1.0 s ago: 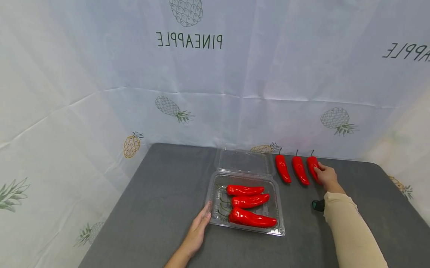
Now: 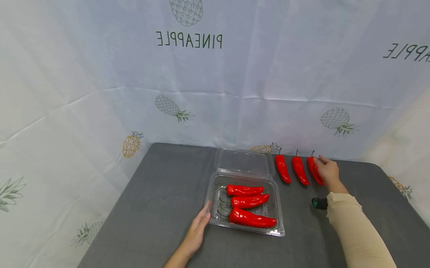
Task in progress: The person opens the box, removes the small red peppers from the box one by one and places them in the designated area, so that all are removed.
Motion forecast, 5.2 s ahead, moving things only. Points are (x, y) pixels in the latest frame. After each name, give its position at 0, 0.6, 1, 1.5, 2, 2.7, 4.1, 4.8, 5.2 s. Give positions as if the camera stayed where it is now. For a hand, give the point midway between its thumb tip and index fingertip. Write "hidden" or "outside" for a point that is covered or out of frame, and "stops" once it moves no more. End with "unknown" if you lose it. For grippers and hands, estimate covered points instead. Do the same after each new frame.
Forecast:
red pepper: (251, 219) (251, 219) (251, 219) (251, 219) (251, 219) (251, 219) (247, 217) (251, 208) (252, 207)
right hand: (322, 157) (314, 152) (304, 153) (291, 157) (275, 171) (252, 196) (243, 219) (244, 211) (247, 208)

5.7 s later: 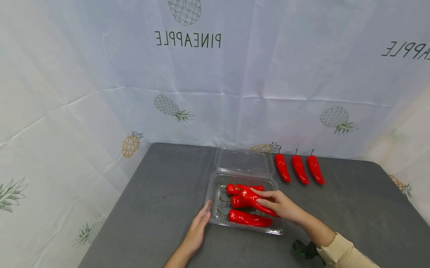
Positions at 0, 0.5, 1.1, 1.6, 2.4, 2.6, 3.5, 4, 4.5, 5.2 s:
red pepper: (257, 201) (269, 193) (280, 192) (298, 187) (316, 179) (318, 176) (336, 167) (335, 164) (330, 166) (328, 167)
right hand: (255, 199) (269, 189) (281, 186) (300, 179) (321, 174) (325, 171) (343, 163) (345, 164) (340, 167) (339, 171)

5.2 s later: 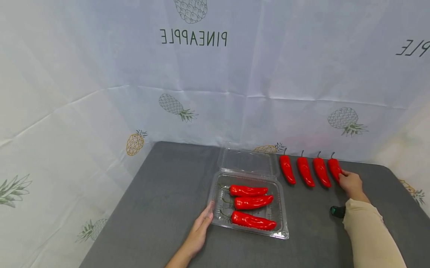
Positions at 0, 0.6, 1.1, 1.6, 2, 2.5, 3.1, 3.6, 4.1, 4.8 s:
right hand: (347, 174) (348, 172) (336, 162) (312, 164) (300, 167) (281, 176) (258, 206) (250, 217) (246, 221) (245, 223)

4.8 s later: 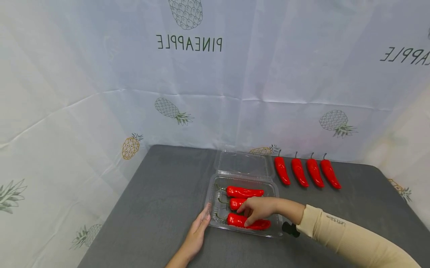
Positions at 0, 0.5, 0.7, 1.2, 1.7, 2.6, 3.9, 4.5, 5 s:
red pepper: (248, 223) (248, 222) (247, 223) (243, 222) (241, 221) (267, 196) (284, 196) (284, 199) (284, 201)
right hand: (242, 224) (243, 226) (242, 226) (237, 224) (229, 219) (261, 189) (287, 186) (289, 190) (288, 193)

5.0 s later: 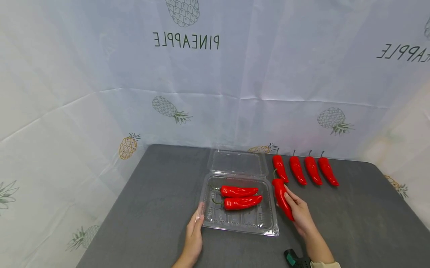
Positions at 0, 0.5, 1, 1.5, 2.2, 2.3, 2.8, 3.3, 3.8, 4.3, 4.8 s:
right hand: (286, 191) (284, 195) (283, 197) (284, 197) (283, 198) (283, 198) (283, 196) (282, 197) (283, 193) (280, 188) (267, 189)

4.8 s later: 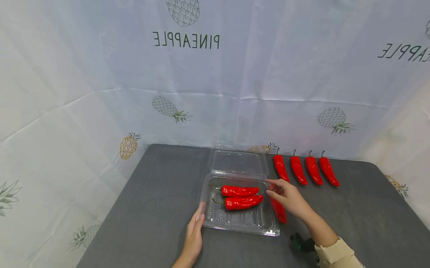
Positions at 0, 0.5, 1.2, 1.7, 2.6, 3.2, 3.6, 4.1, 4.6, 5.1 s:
red pepper: (243, 203) (243, 203) (240, 203) (240, 205) (239, 208) (233, 210) (234, 208) (246, 199) (261, 196) (270, 193)
right hand: (268, 189) (256, 197) (246, 209) (245, 210) (245, 214) (227, 213) (228, 206) (240, 196) (259, 191) (270, 188)

